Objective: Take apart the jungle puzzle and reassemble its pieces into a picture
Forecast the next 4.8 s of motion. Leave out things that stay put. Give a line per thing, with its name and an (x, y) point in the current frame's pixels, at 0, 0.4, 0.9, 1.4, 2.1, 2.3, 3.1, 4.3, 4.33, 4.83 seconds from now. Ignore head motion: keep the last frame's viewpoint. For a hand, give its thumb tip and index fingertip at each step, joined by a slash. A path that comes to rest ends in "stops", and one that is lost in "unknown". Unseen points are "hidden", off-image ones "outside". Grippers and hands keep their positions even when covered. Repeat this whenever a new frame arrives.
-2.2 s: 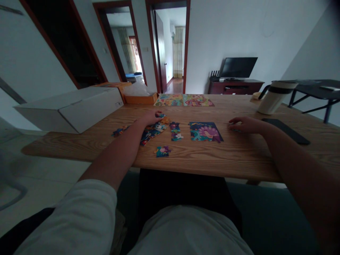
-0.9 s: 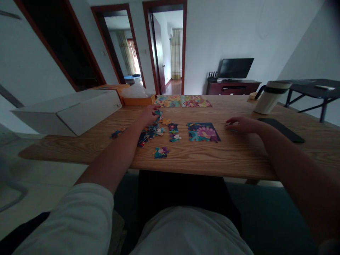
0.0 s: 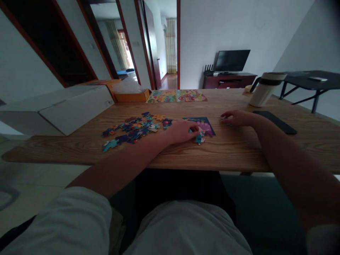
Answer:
teal and white puzzle piece: (200, 137) (199, 139) (200, 139) (191, 141) (190, 139) (190, 140) (190, 140) (191, 140) (191, 140) (169, 122)
left hand: (199, 134)/(197, 132) (199, 145)/(199, 136) (199, 147)/(196, 138) (189, 146)/(186, 137) (190, 146)/(190, 137) (190, 146)/(190, 138) (189, 145)/(190, 138) (189, 145)/(189, 139) (189, 145)/(189, 139) (187, 135)/(192, 131)

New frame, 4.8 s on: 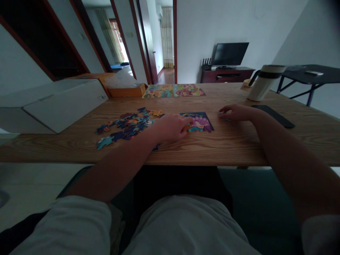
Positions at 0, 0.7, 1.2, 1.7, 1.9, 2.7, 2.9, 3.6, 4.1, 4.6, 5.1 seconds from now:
teal and white puzzle piece: (166, 118) (133, 91) (135, 109) hidden hidden hidden hidden hidden hidden hidden hidden
left hand: (185, 130)/(191, 126) (134, 94)/(128, 95) (136, 112)/(134, 110) (130, 119)/(130, 116) (130, 120)/(130, 115) (135, 138)/(138, 128) (131, 134)/(133, 127) (147, 130)/(145, 119) (152, 128)/(151, 121) (153, 129)/(150, 126) (153, 132)/(152, 125)

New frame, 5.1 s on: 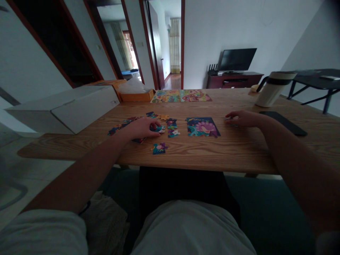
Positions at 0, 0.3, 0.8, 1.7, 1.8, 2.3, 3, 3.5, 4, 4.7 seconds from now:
teal puzzle piece with pale patch: (159, 129) (164, 135) (162, 132) (178, 133) (172, 126) (151, 119) (151, 123) (151, 126) stops
dark puzzle piece with white flower: (174, 132) (174, 132) (174, 132) (198, 144) (198, 144) (199, 144) (197, 141) (197, 135) (195, 138) (205, 139)
left hand: (160, 135)/(160, 128) (164, 143)/(162, 137) (163, 140)/(166, 129) (180, 126)/(180, 125) (173, 120)/(175, 119) (151, 114)/(152, 114) (165, 136)/(164, 130) (195, 144)/(195, 132) (194, 143)/(195, 137) (205, 145)/(202, 138)
right hand: (226, 121)/(226, 118) (206, 125)/(204, 120) (174, 137)/(172, 131) (199, 148)/(194, 143) (199, 147)/(194, 144) (199, 147)/(195, 144) (197, 134)/(190, 127) (203, 122)/(202, 120) (207, 122)/(207, 120) (208, 122)/(207, 121)

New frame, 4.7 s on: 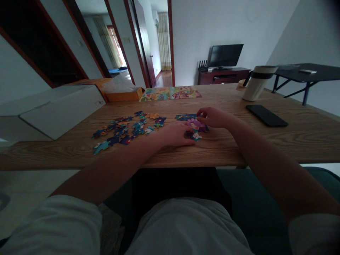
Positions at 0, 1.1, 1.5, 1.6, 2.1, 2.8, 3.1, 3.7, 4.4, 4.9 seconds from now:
dark puzzle piece with white flower: (195, 136) (186, 136) stops
left hand: (195, 142)/(192, 135) (182, 142)/(184, 134) (183, 143)/(183, 132) (183, 143)/(182, 133) (182, 141)/(177, 137) (183, 140)/(180, 141) (182, 143)/(179, 137) (183, 142)/(178, 135) (184, 142)/(182, 132) (183, 142)/(182, 133)
right hand: (198, 119)/(197, 118) (197, 121)/(197, 120) (198, 121)/(196, 120) (198, 121)/(196, 120) (196, 121)/(196, 120) (192, 133)/(186, 132) (192, 135)/(184, 136) (192, 139)/(191, 136) stops

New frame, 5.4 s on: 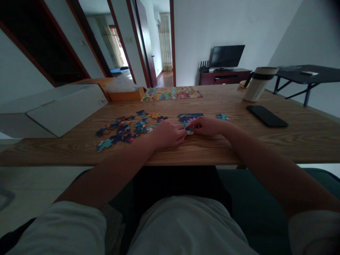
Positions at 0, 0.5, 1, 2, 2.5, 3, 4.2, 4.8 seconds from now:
dark puzzle piece with white flower: (189, 132) (187, 131) (163, 94) hidden hidden hidden hidden hidden
pale blue-green puzzle piece: (150, 128) (150, 128) (150, 128) (155, 127) (192, 137) (189, 139) (185, 135) (186, 139)
left hand: (184, 136)/(181, 136) (183, 135)/(183, 133) (161, 97)/(162, 101) (155, 128)/(153, 124) (193, 141)/(187, 133) (184, 139)/(183, 133) (182, 141)/(184, 133) (185, 149)/(181, 138)
right hand: (193, 132)/(186, 132) (194, 132)/(184, 131) (188, 128)/(182, 125) (204, 112)/(201, 107) (200, 118)/(198, 115) (195, 142)/(190, 132) (189, 142)/(184, 133) (189, 146)/(185, 138)

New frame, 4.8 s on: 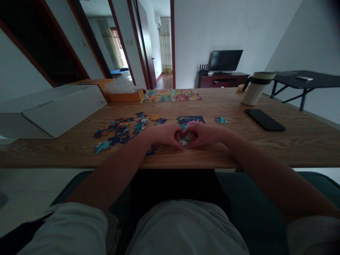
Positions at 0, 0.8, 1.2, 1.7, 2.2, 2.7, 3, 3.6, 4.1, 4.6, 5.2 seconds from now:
pale blue-green puzzle piece: (185, 142) (189, 151) (180, 161) (165, 133) (169, 131) (178, 133) (176, 132) (172, 133) (174, 132) (177, 131) (177, 131)
turquoise puzzle piece: (221, 120) (221, 121) (220, 120) (221, 122) (207, 119) (184, 121) (184, 121) (184, 121) (174, 122) (173, 117) (182, 121)
left hand: (184, 152)/(180, 140) (190, 155)/(191, 153) (177, 168)/(185, 162) (157, 131)/(158, 133) (169, 137)/(174, 129) (176, 140)/(181, 128) (180, 140)/(183, 130) (176, 143)/(180, 131) (182, 129)/(176, 122) (183, 118)/(176, 120) (182, 126)/(179, 127)
right hand: (188, 149)/(184, 141) (218, 121)/(218, 116) (222, 124)/(218, 116) (220, 125)/(220, 122) (203, 118)/(203, 115) (194, 118)/(192, 113) (196, 121)/(193, 118) (194, 124)/(194, 122) (190, 127)/(189, 126) (183, 128)/(187, 130) (184, 124)/(187, 128)

